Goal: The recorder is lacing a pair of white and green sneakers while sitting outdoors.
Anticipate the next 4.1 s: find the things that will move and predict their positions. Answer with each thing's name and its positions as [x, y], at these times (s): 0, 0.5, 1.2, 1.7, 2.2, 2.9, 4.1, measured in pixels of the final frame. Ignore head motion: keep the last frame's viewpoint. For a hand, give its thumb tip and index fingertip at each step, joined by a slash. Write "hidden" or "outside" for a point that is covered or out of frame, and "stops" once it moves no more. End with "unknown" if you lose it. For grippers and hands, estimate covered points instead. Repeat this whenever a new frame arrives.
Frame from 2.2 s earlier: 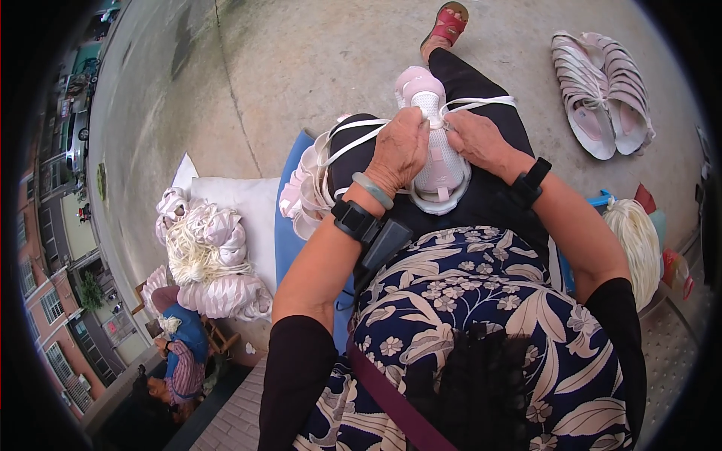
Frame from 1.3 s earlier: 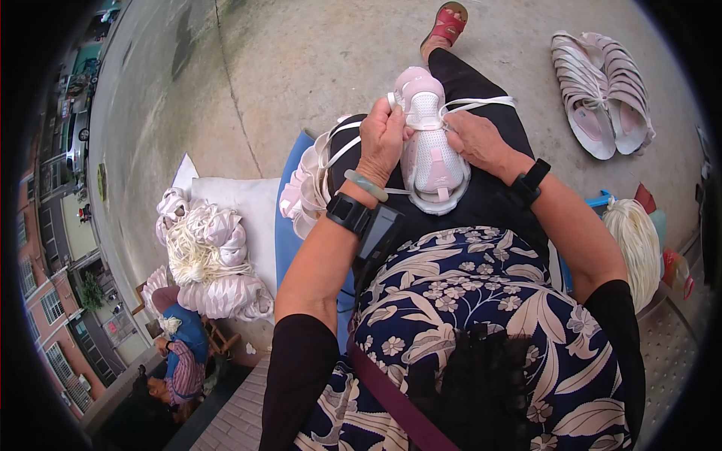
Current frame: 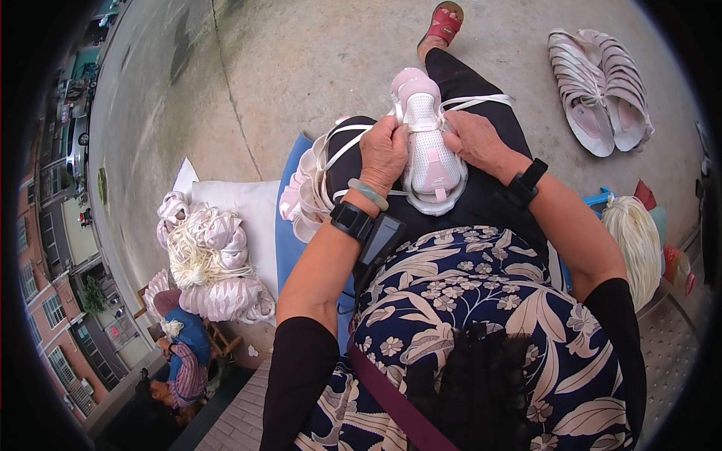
left hand: [403, 126]/[399, 128] [408, 129]/[399, 125] [409, 148]/[404, 135] [401, 154]/[398, 144] [410, 151]/[402, 143] [407, 145]/[403, 135] [402, 142]/[401, 136]
right hand: [447, 136]/[452, 128] [445, 135]/[449, 128] [446, 136]/[449, 132] [441, 131]/[439, 128] [445, 137]/[445, 131] [413, 138]/[426, 138] [411, 141]/[427, 146]

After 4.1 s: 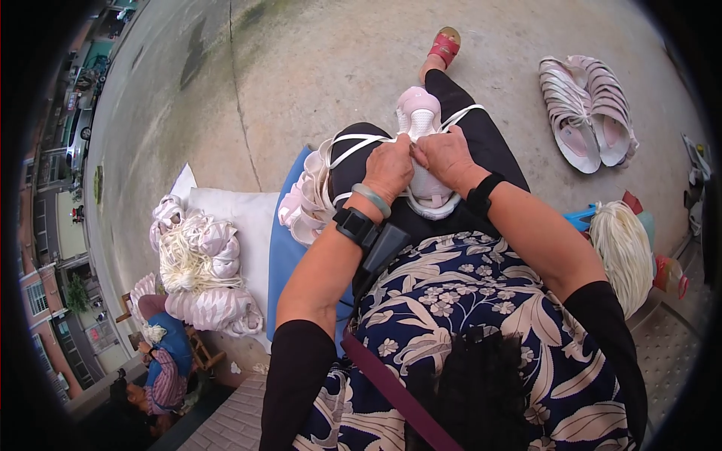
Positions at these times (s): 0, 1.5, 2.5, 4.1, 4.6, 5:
white shoelace: [413, 141] [424, 142] [422, 138] [437, 141] stops
left hand: [405, 150]/[404, 145] [388, 133]/[384, 133] [398, 121]/[401, 117] [430, 149]/[430, 141] [437, 150]/[432, 143] [440, 152]/[436, 146]
right hand: [413, 150]/[427, 156] [483, 154]/[480, 146] [451, 162]/[452, 159] [436, 157]/[436, 138] [444, 151]/[445, 145] [448, 151]/[443, 146]

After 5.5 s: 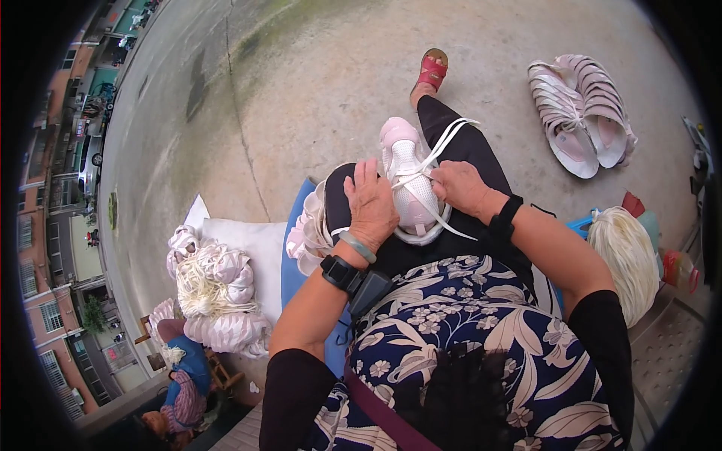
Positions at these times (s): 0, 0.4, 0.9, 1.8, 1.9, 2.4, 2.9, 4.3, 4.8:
white shoelace: [415, 173] [407, 175] [404, 177] [410, 170] [411, 171] [409, 179] [403, 185] [384, 195] [392, 178]
left hand: [385, 197]/[382, 190] [298, 250]/[296, 246] [384, 186]/[379, 180] [391, 205]/[384, 207] [377, 222]/[371, 225] [276, 309]/[278, 314] [237, 356]/[236, 361] [195, 322]/[189, 315] [220, 301]/[215, 294]
right hand: [435, 187]/[439, 184] [434, 170]/[437, 173] [417, 166]/[420, 162] [470, 111]/[463, 114] [457, 122]/[451, 126] [415, 161]/[411, 155] [439, 196]/[437, 183] [416, 176]/[415, 175] [411, 192]/[415, 170]

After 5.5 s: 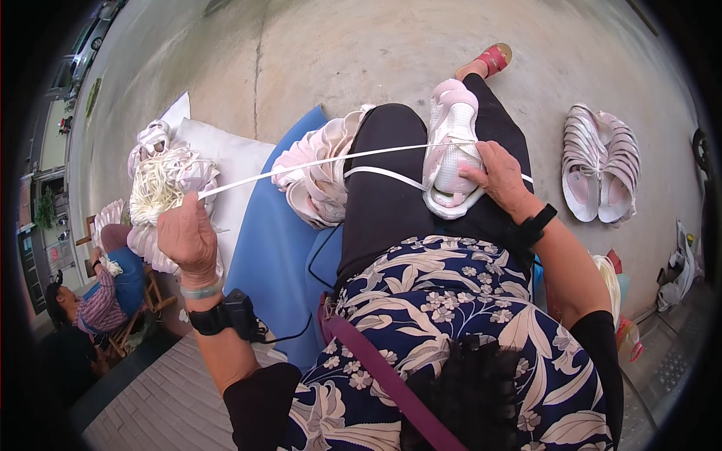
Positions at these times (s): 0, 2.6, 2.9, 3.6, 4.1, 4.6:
pink and white sneaker upper: [452, 151] [471, 154] stops
white shoelace: [444, 143] [466, 142] [494, 142] [494, 141] [555, 113] [535, 184]
left hand: [198, 198]/[192, 190] [432, 122]/[429, 86] [496, 150]/[490, 113] [497, 148]/[488, 120] [565, 143]/[557, 113] [517, 194]/[499, 211]
right hand: [463, 172]/[478, 153] [505, 153]/[488, 137] [508, 143]/[490, 144] [511, 149]/[492, 150] [589, 96]/[571, 93] unknown

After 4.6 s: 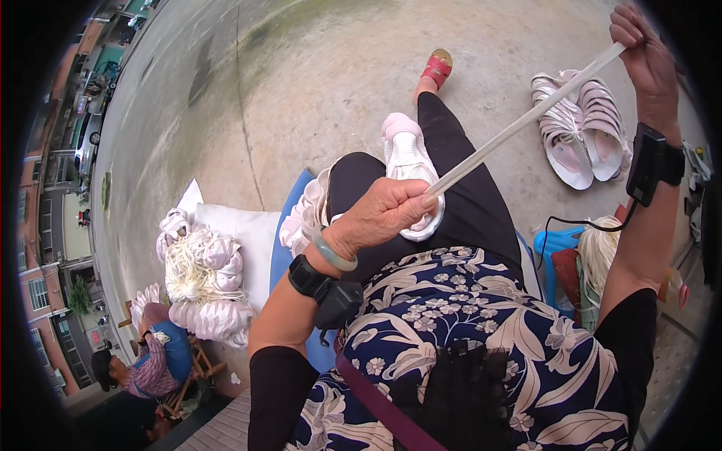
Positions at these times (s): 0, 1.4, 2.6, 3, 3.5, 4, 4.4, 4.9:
white shoelace: [442, 185] [412, 199] [412, 171] [401, 173] [403, 174] [415, 163] [411, 171] [409, 168]
left hand: [433, 200]/[430, 219] [477, 244]/[461, 250] [491, 261]/[472, 258] [483, 268]/[475, 267] [479, 271]/[473, 266] [341, 236]/[343, 240] [298, 201]/[294, 195] [367, 193]/[370, 189]

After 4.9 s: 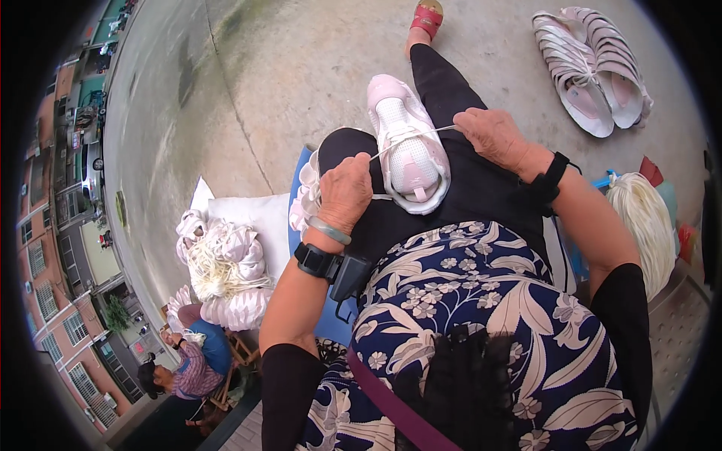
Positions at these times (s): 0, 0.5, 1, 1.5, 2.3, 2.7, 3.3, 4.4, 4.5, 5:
white shoelace: [404, 135] [409, 134] [404, 141] [402, 136] [404, 138] [402, 139] [401, 138] [390, 133] [386, 135] [384, 139]
left hand: [363, 170]/[365, 165] [235, 244]/[233, 244] [264, 223]/[271, 235] [367, 150]/[378, 151] [376, 164]/[384, 164] [376, 164]/[381, 173] [378, 162]/[382, 163] [389, 140]/[379, 145] [394, 151]/[377, 138] [389, 158]/[388, 148]
right hand: [461, 132]/[464, 130] [634, 137]/[634, 127] [574, 136]/[573, 146] [429, 126]/[426, 132] [430, 127]/[430, 127] [432, 125]/[438, 124] [430, 144]/[439, 143] [413, 152]/[402, 139] [412, 149]/[403, 138] [401, 152]/[400, 148]

